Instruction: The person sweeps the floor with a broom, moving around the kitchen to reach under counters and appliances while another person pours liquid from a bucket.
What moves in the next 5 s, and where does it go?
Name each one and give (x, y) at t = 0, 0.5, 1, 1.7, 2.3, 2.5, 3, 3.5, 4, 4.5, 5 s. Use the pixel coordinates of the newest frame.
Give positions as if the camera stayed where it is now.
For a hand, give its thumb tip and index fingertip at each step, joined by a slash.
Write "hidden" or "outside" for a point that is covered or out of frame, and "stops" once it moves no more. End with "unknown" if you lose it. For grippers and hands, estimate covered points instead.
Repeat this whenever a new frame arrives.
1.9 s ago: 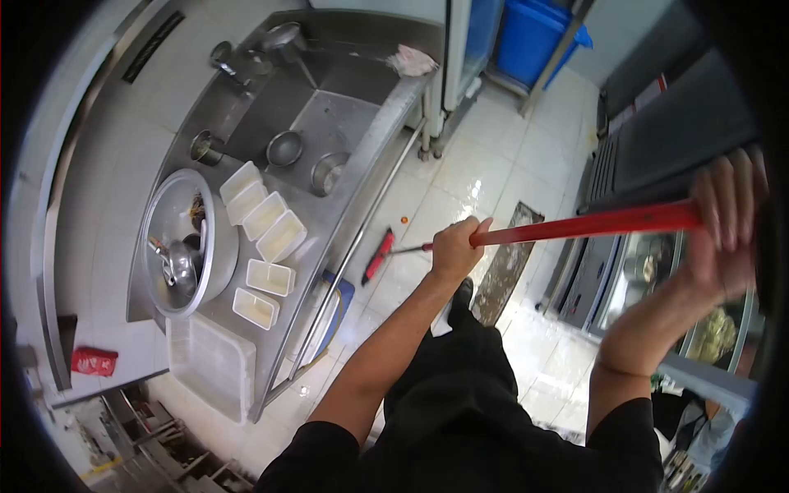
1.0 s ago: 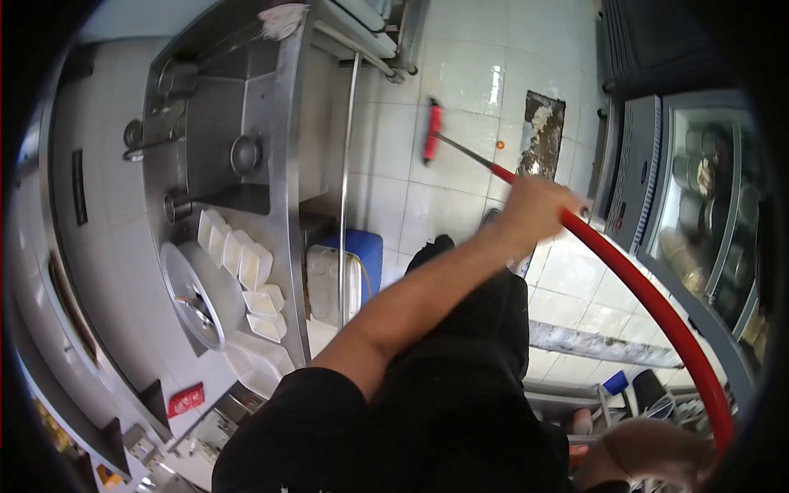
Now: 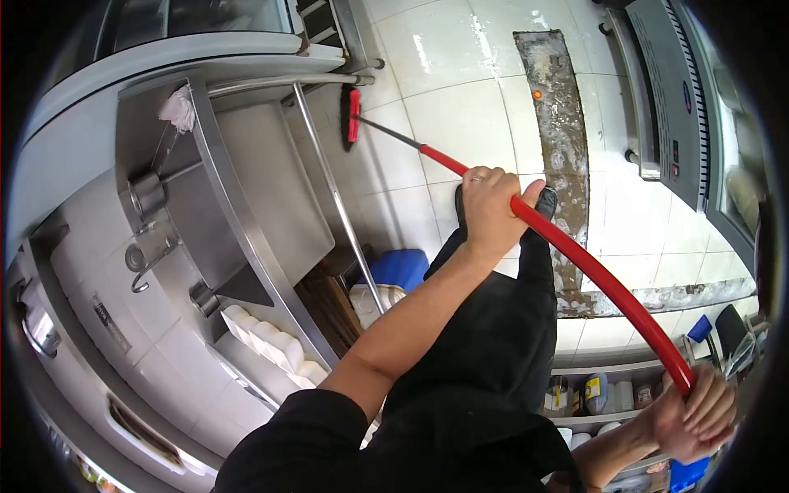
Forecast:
red long-handled broom: (459, 169) (402, 209) (432, 176) (453, 216) (572, 245) (484, 264) (527, 289) (472, 472) (413, 454) outside (269, 487)
left hand: (537, 187)/(514, 202) (391, 188)/(384, 204) (409, 159)/(402, 173) (427, 209)/(418, 218) (669, 273)/(645, 286) (578, 253)/(568, 262) (637, 263)/(622, 261) (633, 466)/(617, 462) (529, 339)/(509, 349) unknown

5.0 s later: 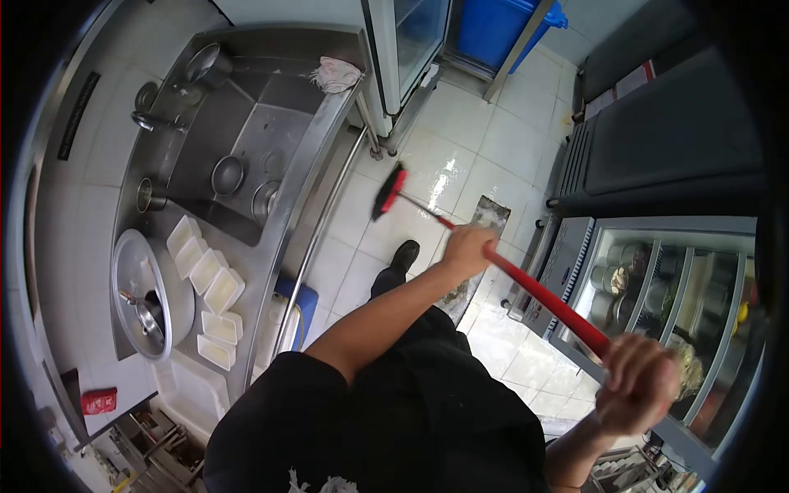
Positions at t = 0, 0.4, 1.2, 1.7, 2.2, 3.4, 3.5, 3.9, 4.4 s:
red long-handled broom: (491, 254) (543, 142) (609, 131) (592, 92) (593, 82) (611, 29) (607, 31) (612, 22) (605, 33)
left hand: (494, 246)/(484, 249) (557, 180)/(537, 182) (593, 189)/(577, 183) (566, 123)/(560, 123) (564, 115)/(560, 113) (613, 53)/(610, 48) (610, 52)/(606, 47) (614, 44)/(608, 41) (602, 60)/(601, 53)

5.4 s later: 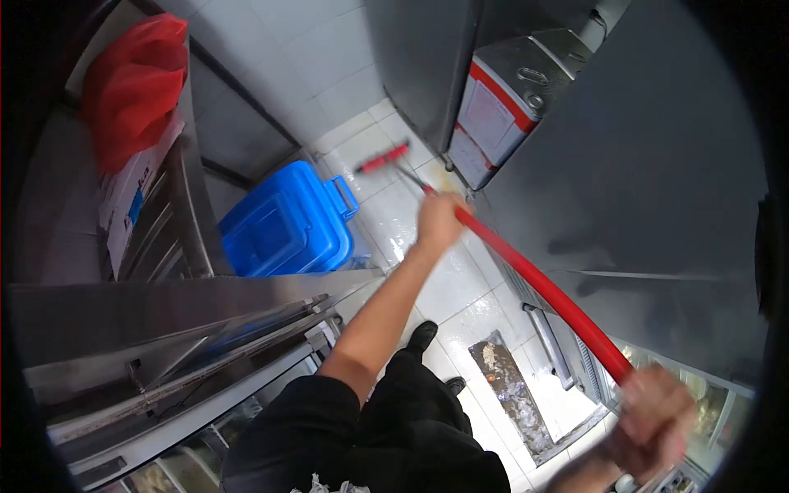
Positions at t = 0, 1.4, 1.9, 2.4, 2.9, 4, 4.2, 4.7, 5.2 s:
red long-handled broom: (462, 216) (503, 311) (557, 350) (477, 260) (583, 450) outside outside outside (592, 446)
left hand: (472, 214)/(465, 211) (532, 321)/(523, 327) (574, 377)/(569, 375) (468, 253)/(462, 235) (566, 443)/(556, 440) (542, 474)/(533, 469) (562, 487)/(551, 482) (597, 448)/(596, 443) (583, 420)/(583, 414)
right hand: (664, 433)/(642, 434) (680, 435)/(662, 447) unknown

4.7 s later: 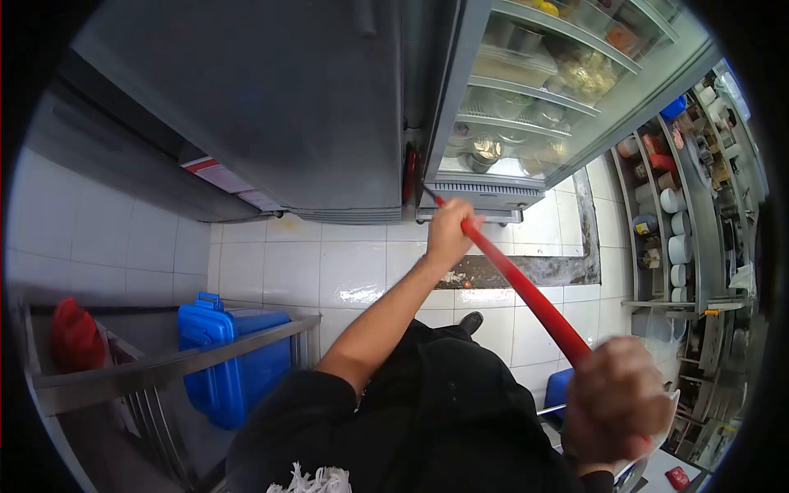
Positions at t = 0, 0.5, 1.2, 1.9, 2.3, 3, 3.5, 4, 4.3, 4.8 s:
red long-handled broom: (470, 229) (446, 227) (464, 277) (486, 297) (470, 271) (437, 194) (449, 212) (434, 211) (419, 240) (436, 269)
left hand: (481, 220)/(470, 219) (459, 223)/(451, 220) (489, 280)/(470, 280) (495, 296)/(479, 303) (484, 264)/(469, 278) (461, 184)/(450, 188) (466, 201)/(457, 208) (453, 198)/(445, 203) (446, 223)/(439, 231) (468, 252)/(458, 261)
right hand: (629, 440)/(609, 419) (483, 304)/(485, 314) (700, 407)/(663, 414) (684, 411)/(662, 417) (712, 420)/(683, 420) (485, 391)/(526, 381) (555, 426)/(570, 397) (472, 332)/(493, 333) (445, 376)/(470, 374) (600, 417)/(598, 409)

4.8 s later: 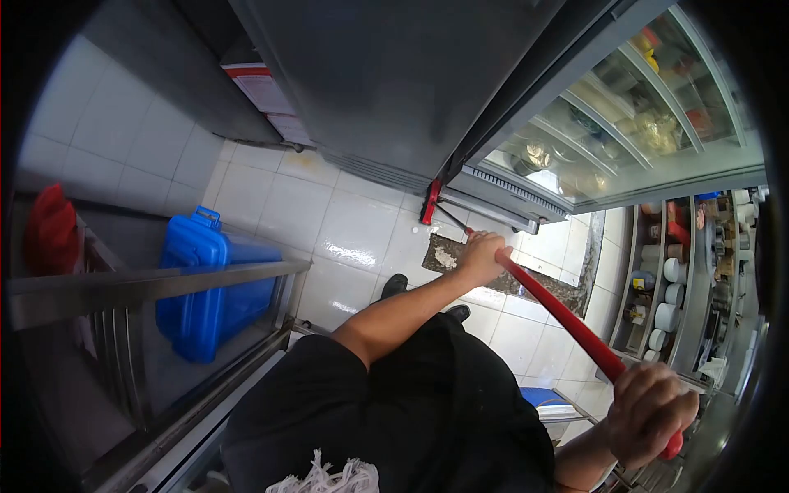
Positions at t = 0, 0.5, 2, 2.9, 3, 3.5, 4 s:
red long-handled broom: (503, 259) (533, 326) (620, 358) (653, 376) (670, 387) (708, 410) (619, 391)
left hand: (510, 249)/(497, 254) (526, 331)/(508, 323) (590, 352)/(582, 347) (625, 376)/(621, 370) (649, 389)/(647, 382) (732, 402)/(723, 399) (695, 363)/(689, 361)
right hand: (671, 428)/(654, 426) (689, 474)/(674, 476) (668, 434)/(660, 438) (683, 447)/(680, 447) (693, 439)/(695, 436) (641, 377)/(651, 386) (571, 379)/(566, 381)

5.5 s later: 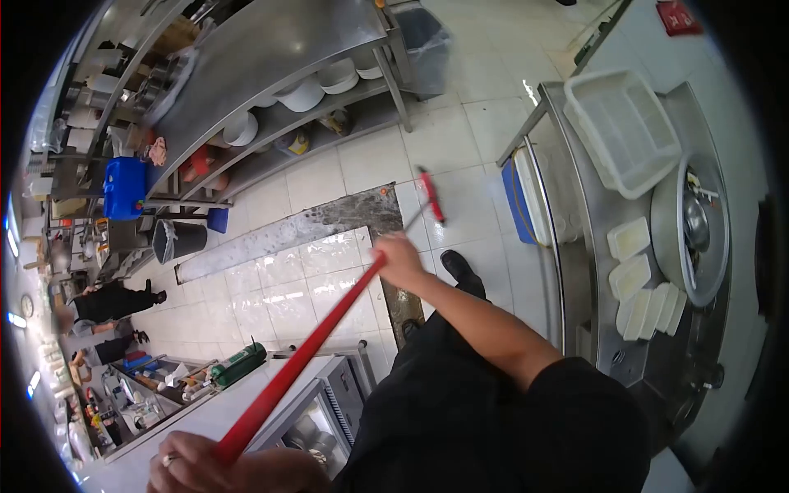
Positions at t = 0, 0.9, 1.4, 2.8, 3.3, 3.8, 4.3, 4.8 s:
red long-handled broom: (377, 265) (433, 162) (334, 123) (483, 99) (463, 88) (483, 72) (490, 83) (490, 88)
left hand: outside (189, 232)/(221, 276) (89, 213)/(115, 233) (389, 84)/(393, 89) (362, 76)/(365, 83) (405, 46)/(408, 54) (401, 62)/(405, 71) (398, 74)/(402, 83)
right hand: (374, 254)/(381, 258) (426, 189)/(434, 194) (351, 165)/(357, 166) (498, 129)/(501, 125) (471, 116)/(479, 117) (502, 100)/(506, 102) (502, 112)/(507, 114) (502, 117)/(505, 116)

